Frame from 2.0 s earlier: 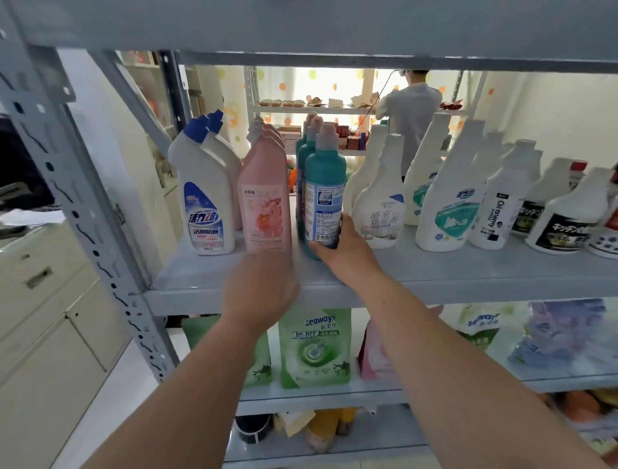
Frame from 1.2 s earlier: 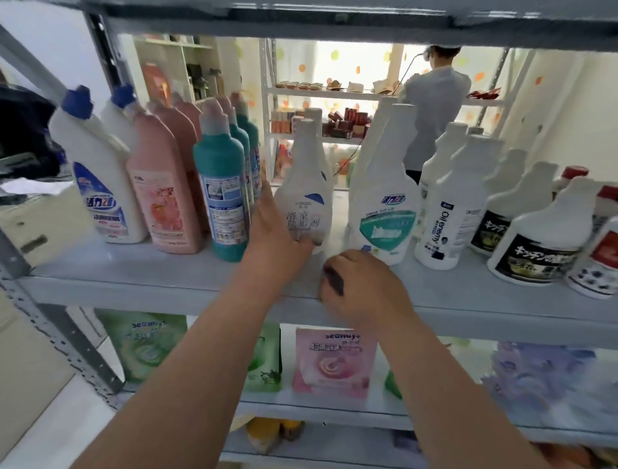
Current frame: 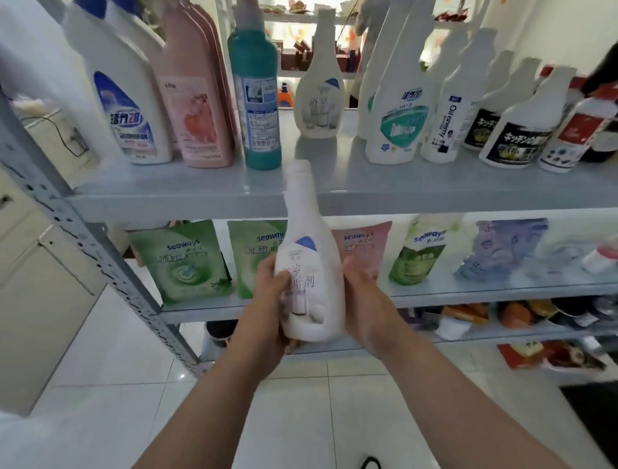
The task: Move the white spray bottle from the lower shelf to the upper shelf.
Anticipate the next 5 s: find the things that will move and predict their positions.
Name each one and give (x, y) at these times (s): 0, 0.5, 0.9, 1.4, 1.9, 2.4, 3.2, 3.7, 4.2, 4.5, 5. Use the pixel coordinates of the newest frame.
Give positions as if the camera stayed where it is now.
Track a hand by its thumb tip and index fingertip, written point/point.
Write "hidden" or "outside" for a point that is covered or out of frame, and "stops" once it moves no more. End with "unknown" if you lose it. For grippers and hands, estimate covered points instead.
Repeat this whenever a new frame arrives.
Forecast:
white bathroom cleaner bottle with blue corner label: (309, 271) (318, 340) (344, 326) (387, 321) (365, 309) (317, 349) (318, 219) (383, 119) (385, 126) (384, 128) (367, 133)
white bathroom cleaner bottle with blue corner label: (320, 92) (320, 92) (320, 92) (320, 92) (320, 92) (320, 92) (320, 92) (320, 92) (319, 91) (325, 97) (297, 141)
left hand: (288, 274)/(298, 263) (308, 352)/(327, 347) (310, 314)/(340, 328) (370, 306)/(397, 325) (371, 341)/(344, 312) (309, 365)/(305, 322) (279, 215)/(295, 207) (333, 101)/(331, 98) (331, 115)/(303, 75) (342, 119)/(317, 93) (304, 161)/(282, 116)
right hand: (334, 254)/(309, 244) (301, 350)/(318, 294) (353, 290)/(333, 285) (382, 286)/(380, 285) (410, 245)/(396, 260) (359, 252)/(364, 277) (319, 208)/(331, 168) (382, 112)/(416, 71) (384, 128)/(416, 84) (387, 129)/(411, 91) (368, 135)/(393, 98)

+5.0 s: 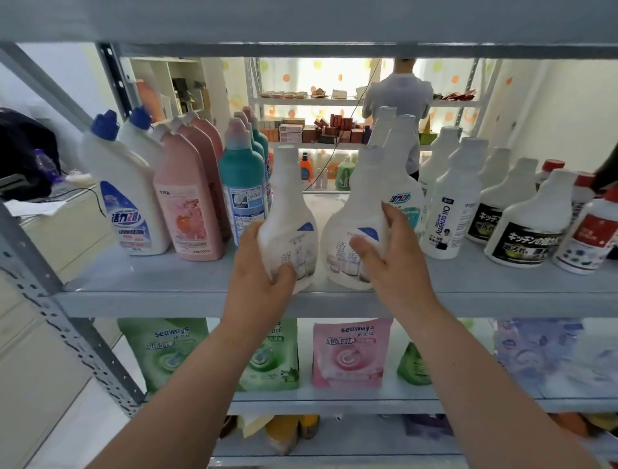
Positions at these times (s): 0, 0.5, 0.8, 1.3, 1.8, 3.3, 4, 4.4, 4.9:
white bathroom cleaner bottle with blue corner label: (356, 232) (321, 215) (311, 191) (308, 182) (306, 189) stops
white bathroom cleaner bottle with blue corner label: (288, 234) (269, 237) (267, 234) (268, 233) (269, 240) outside outside outside outside
left hand: (287, 263)/(265, 222) (264, 265)/(249, 222) (261, 262)/(247, 221) (263, 263)/(247, 225) (262, 270)/(247, 238) outside outside outside outside
right hand: (353, 238)/(379, 202) (319, 237)/(305, 188) (313, 214)/(300, 172) (318, 221)/(301, 166) (305, 296)/(304, 279) outside outside outside (405, 418)/(407, 450)

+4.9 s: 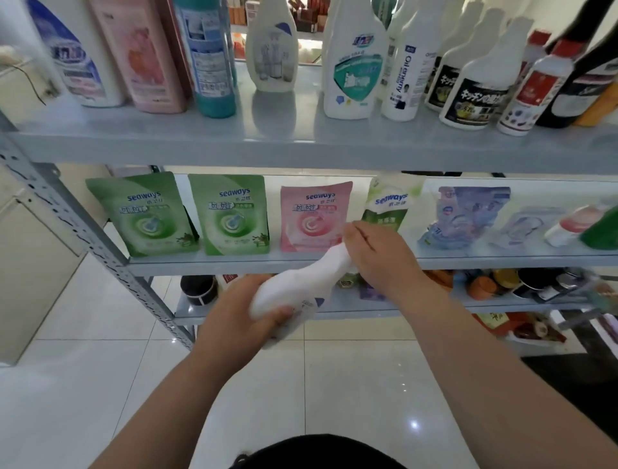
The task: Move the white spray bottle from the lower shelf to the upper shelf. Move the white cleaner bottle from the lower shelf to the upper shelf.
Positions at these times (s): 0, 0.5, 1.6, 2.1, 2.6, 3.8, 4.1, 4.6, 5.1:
white bathroom cleaner bottle with blue corner label: (297, 292) (228, 233) (279, 62) (273, 56) stops
white degreaser bottle with teal shield label: (354, 60) (354, 60) (354, 60) (354, 60) (354, 60) (381, 97) (357, 190) (324, 303) (343, 304)
left hand: (290, 309)/(280, 286) (198, 235)/(216, 229) (234, 130)/(230, 130) (232, 128)/(229, 132) (247, 139)/(241, 140) (409, 134)/(367, 115) (361, 230)/(335, 201) (323, 289)/(350, 313) (323, 305)/(324, 294)
right hand: (347, 225)/(348, 251) (225, 208)/(238, 199) (262, 54)/(295, 30) (274, 89)/(291, 71) (373, 137)/(372, 136) (424, 117)/(399, 116) (382, 197)/(372, 177) (325, 275)/(318, 285) (333, 300)/(353, 278)

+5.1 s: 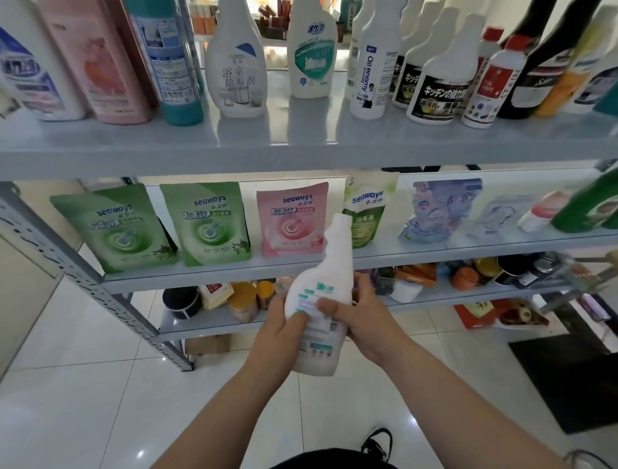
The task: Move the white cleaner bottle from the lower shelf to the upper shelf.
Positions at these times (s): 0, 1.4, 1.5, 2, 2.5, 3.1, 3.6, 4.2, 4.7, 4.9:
white degreaser bottle with teal shield label: (322, 305) (316, 291) (309, 294) (261, 358) (286, 321) (405, 230) (414, 81) (386, 73) (384, 70) (372, 71)
white degreaser bottle with teal shield label: (312, 44) (312, 44) (312, 44) (312, 44) (312, 44) (312, 44) (312, 44) (308, 45) (313, 64) (298, 78)
left hand: (302, 307)/(303, 296) (316, 326)/(293, 294) (306, 332)/(284, 301) (271, 378)/(270, 327) (251, 291)/(288, 299) (362, 216)/(387, 223) (373, 58)/(389, 47) (325, 64)/(283, 16) (322, 84)/(301, 62) (307, 100)/(285, 76)
right hand: (311, 301)/(332, 278) (331, 242)/(343, 258) (330, 243)/(342, 260) (290, 268)/(299, 286) (315, 294)/(298, 273) (426, 227)/(425, 195) (423, 88)/(459, 40) (382, 80)/(414, 47) (377, 83)/(412, 45) (365, 87)/(403, 42)

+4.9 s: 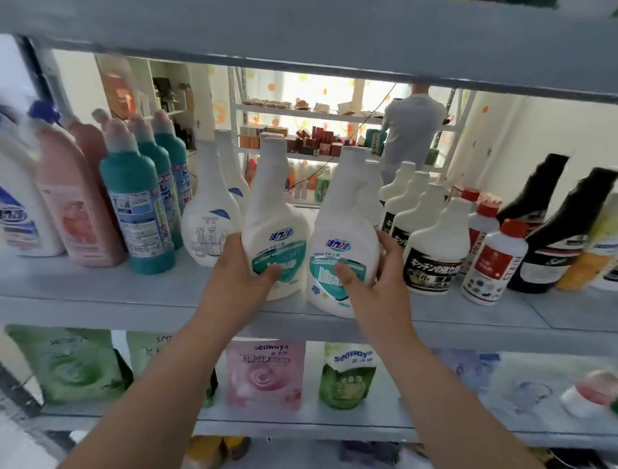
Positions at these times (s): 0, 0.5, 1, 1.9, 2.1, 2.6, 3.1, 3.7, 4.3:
white degreaser bottle with teal shield label: (344, 247) (287, 228) (291, 205) (291, 191) stops
white degreaser bottle with teal shield label: (275, 235) (214, 235) (216, 232) (213, 236) (228, 259) (318, 409) outside outside outside
left hand: (275, 264)/(252, 242) (215, 271)/(199, 238) (218, 268)/(203, 233) (216, 268)/(201, 235) (228, 292)/(215, 258) (308, 445)/(294, 398) outside outside outside
right hand: (334, 264)/(371, 232) (279, 248)/(277, 194) (282, 242)/(270, 184) (261, 291)/(267, 273) (277, 318)/(277, 292) (344, 460)/(335, 411) outside outside outside

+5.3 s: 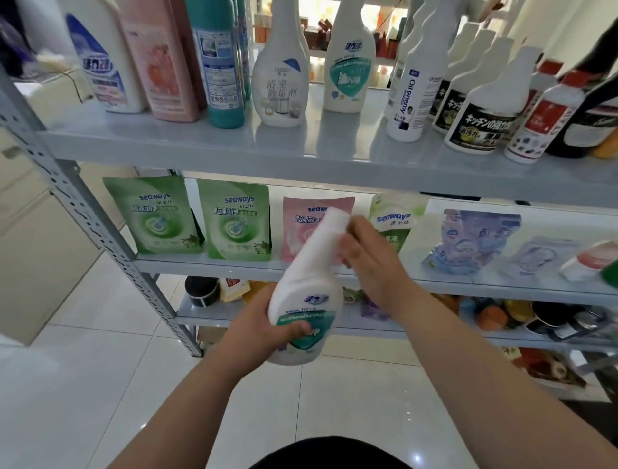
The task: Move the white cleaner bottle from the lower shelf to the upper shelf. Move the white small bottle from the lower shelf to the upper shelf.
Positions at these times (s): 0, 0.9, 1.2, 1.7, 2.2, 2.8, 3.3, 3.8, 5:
white degreaser bottle with teal shield label: (307, 300) (313, 206) (352, 104) (357, 78) (356, 70) stops
slim white Oil enemy bottle: (419, 79) (419, 79) (419, 79) (419, 79) (419, 79) (419, 79) (419, 79) (416, 78) (375, 241)
left hand: (311, 325)/(300, 291) (285, 223)/(303, 207) (318, 133)/(340, 115) (302, 143)/(298, 142) (300, 143)/(296, 145) (300, 140)/(298, 141) (404, 151)/(400, 117) (422, 122)/(397, 89) (353, 238)/(387, 252)
right hand: (335, 234)/(329, 239) (290, 235)/(334, 178) (313, 142)/(383, 80) (325, 105)/(378, 61) (321, 96)/(375, 60) (377, 160)/(383, 154) (453, 160)/(454, 164) (455, 162)/(458, 166) (391, 262)/(399, 245)

